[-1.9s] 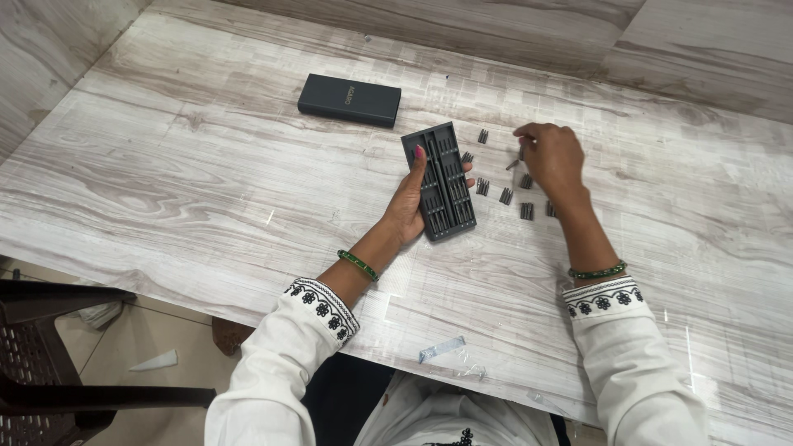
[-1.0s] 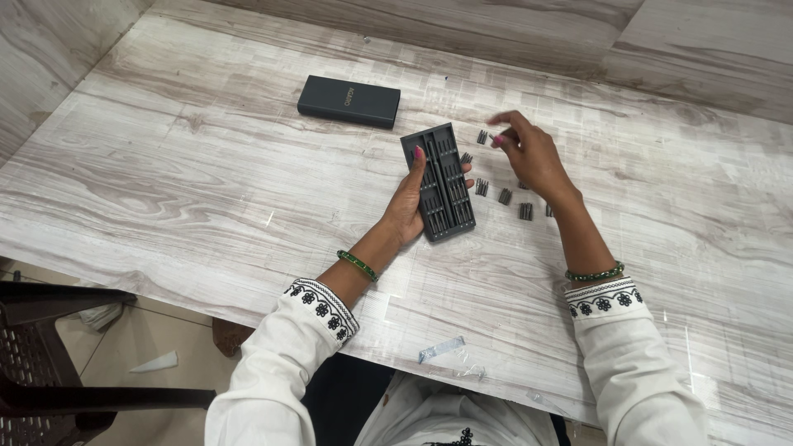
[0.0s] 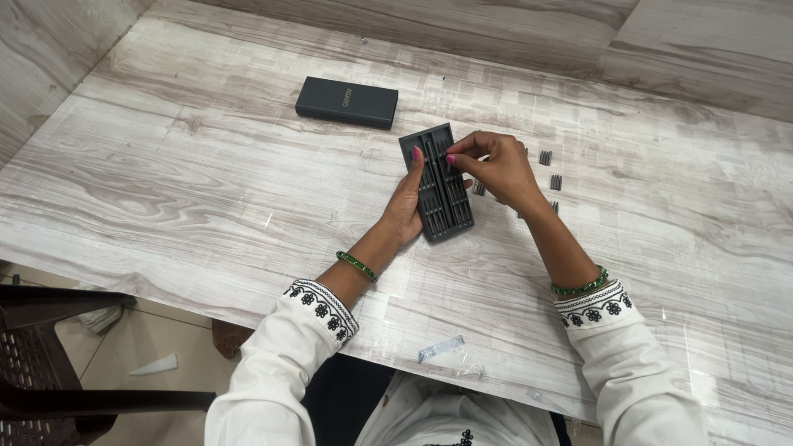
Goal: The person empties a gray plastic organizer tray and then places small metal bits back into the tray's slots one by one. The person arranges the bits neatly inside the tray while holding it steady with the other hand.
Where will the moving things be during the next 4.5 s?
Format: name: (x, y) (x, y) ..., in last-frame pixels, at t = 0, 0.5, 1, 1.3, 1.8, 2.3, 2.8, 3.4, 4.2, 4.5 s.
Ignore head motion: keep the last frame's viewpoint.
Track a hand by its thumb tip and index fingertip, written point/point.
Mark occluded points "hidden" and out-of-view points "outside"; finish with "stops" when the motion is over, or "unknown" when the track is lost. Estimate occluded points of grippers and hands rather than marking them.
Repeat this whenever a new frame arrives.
small metal screwdriver bit: hidden hidden hidden hidden hidden (518, 152) (518, 152) (517, 153) (502, 160) (500, 142)
right hand: (451, 159)/(452, 155) (449, 162)/(449, 158) (451, 182)/(447, 175) (456, 175)/(455, 168) (456, 168)/(458, 155) (532, 139)/(530, 133) (519, 166)/(521, 145) (518, 164)/(522, 149) (499, 171)/(506, 156) (498, 151)/(508, 137)

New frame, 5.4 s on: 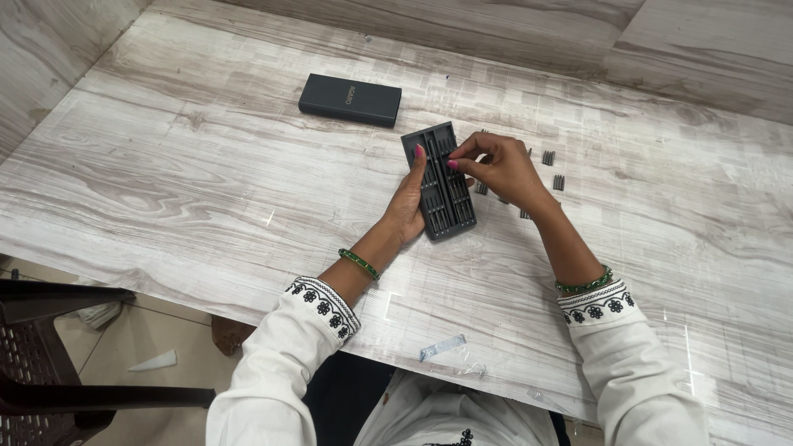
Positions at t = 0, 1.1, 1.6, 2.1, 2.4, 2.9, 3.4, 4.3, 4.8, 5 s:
small metal screwdriver bit: hidden (505, 157) (505, 160) (508, 162) (514, 145) (455, 157) (458, 157) hidden hidden hidden
small metal screwdriver bit: hidden (507, 161) (507, 161) (507, 161) (507, 161) hidden hidden hidden (476, 154) (484, 156)
right hand: (454, 166)/(456, 162) (500, 138)/(501, 133) (502, 171)/(520, 161) (510, 173)/(522, 162) (515, 152)/(520, 134) (462, 163)/(462, 156) (465, 161)/(463, 156) (478, 151)/(478, 142) (481, 158)/(475, 149) (487, 158)/(486, 155)

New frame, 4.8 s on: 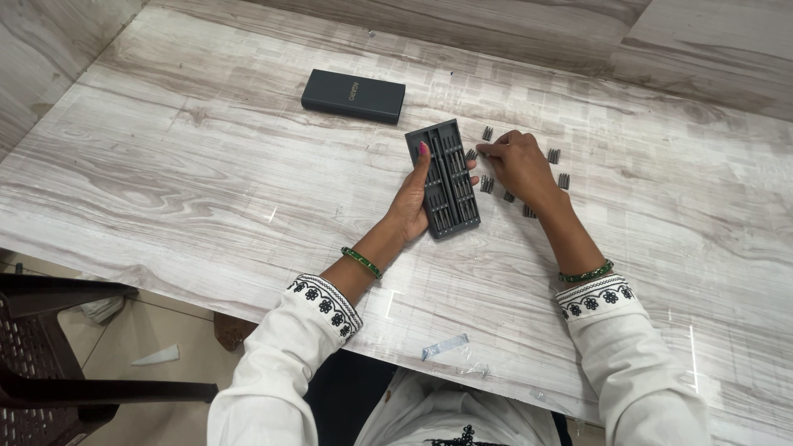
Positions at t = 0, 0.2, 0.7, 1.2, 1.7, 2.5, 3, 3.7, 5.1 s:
small metal screwdriver bit: (481, 151) (489, 153) (498, 144) (461, 152) (461, 162) (451, 152) (451, 157) (454, 152) hidden
right hand: (486, 156)/(480, 146) (492, 156)/(491, 152) (503, 147)/(498, 134) (478, 161)/(465, 152) (476, 176)/(468, 163) (463, 154)/(451, 149) (459, 161)/(454, 154) (460, 154)/(462, 143) (479, 197)/(490, 179)

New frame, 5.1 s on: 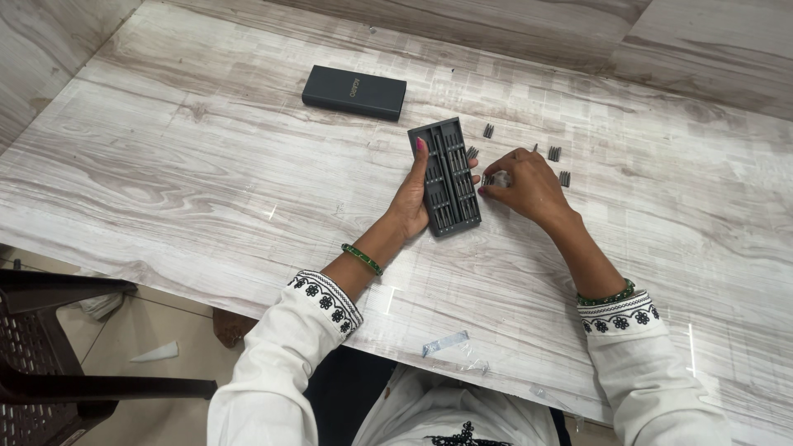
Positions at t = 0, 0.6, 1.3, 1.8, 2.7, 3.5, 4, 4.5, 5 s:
small metal screwdriver bit: (484, 182) (456, 173) (432, 189) (435, 190) hidden hidden hidden hidden hidden
small metal screwdriver bit: hidden hidden hidden hidden (478, 181) (476, 182) (464, 177) (443, 191) (441, 192)
right hand: (480, 195)/(491, 177) (460, 181)/(463, 169) (439, 197)/(440, 187) (440, 199)/(445, 184) (474, 195)/(488, 178) (474, 190)/(482, 176) (465, 185)/(471, 168) (446, 200)/(445, 190) (444, 204)/(449, 182)

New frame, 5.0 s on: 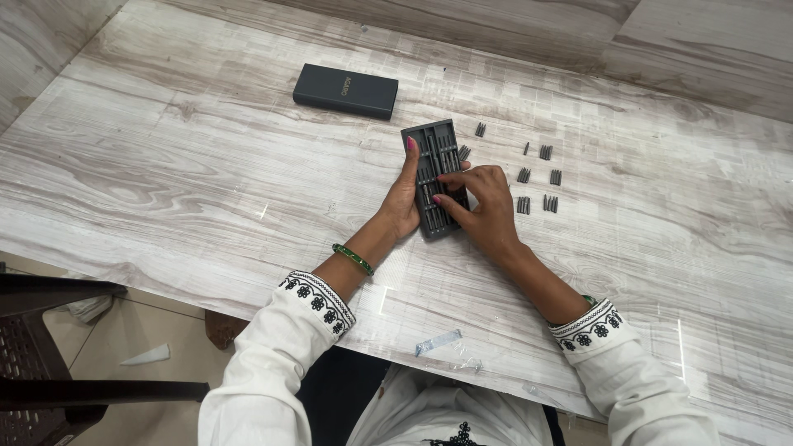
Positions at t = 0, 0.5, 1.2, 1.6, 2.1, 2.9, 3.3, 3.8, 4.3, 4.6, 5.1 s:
small metal screwdriver bit: hidden (481, 181) (479, 180) (449, 180) (434, 186) hidden hidden hidden hidden hidden hidden
small metal screwdriver bit: hidden hidden hidden hidden hidden (485, 180) (485, 180) (483, 180) (481, 177) (440, 196) (434, 195)
right hand: (437, 202)/(442, 180) (485, 184)/(491, 174) (479, 188)/(488, 179) (454, 186)/(455, 179) (439, 195)/(436, 182) (493, 188)/(499, 169) (485, 190)/(486, 172) (482, 189)/(482, 176) (481, 185)/(484, 177) (444, 204)/(446, 195) (439, 206)/(434, 191)

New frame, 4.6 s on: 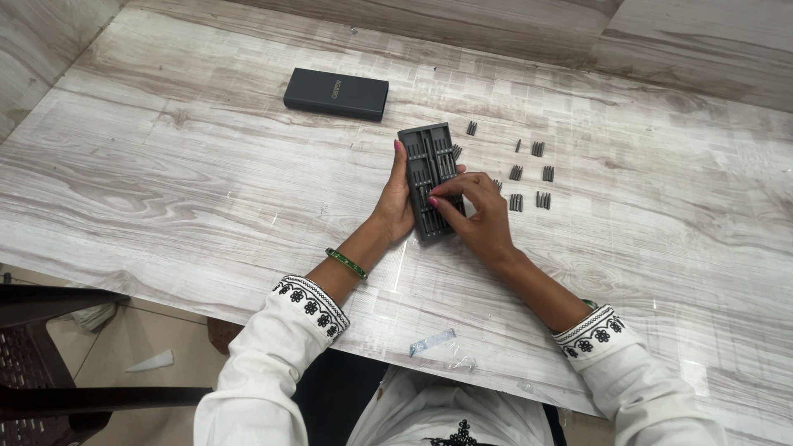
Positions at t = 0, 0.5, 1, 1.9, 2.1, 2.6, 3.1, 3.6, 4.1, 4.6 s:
small metal screwdriver bit: hidden hidden hidden (492, 188) (492, 188) (486, 190) (484, 189) (475, 182) (431, 178) (424, 170)
left hand: (392, 142)/(448, 151) (395, 143)/(452, 155) (391, 141)/(450, 149) (392, 143)/(447, 148) (392, 143)/(447, 149) (395, 144)/(453, 151) (400, 144)/(453, 152) (401, 146)/(451, 151) (405, 149)/(449, 159) (407, 150)/(450, 157)
right hand: (435, 203)/(436, 194) (429, 206)/(424, 191) (430, 218)/(428, 207) (490, 199)/(497, 184) (488, 201)/(498, 186) (486, 201)/(489, 187) (486, 197)/(485, 186) (480, 190)/(476, 182) (437, 168)/(447, 143) (428, 173)/(429, 147)

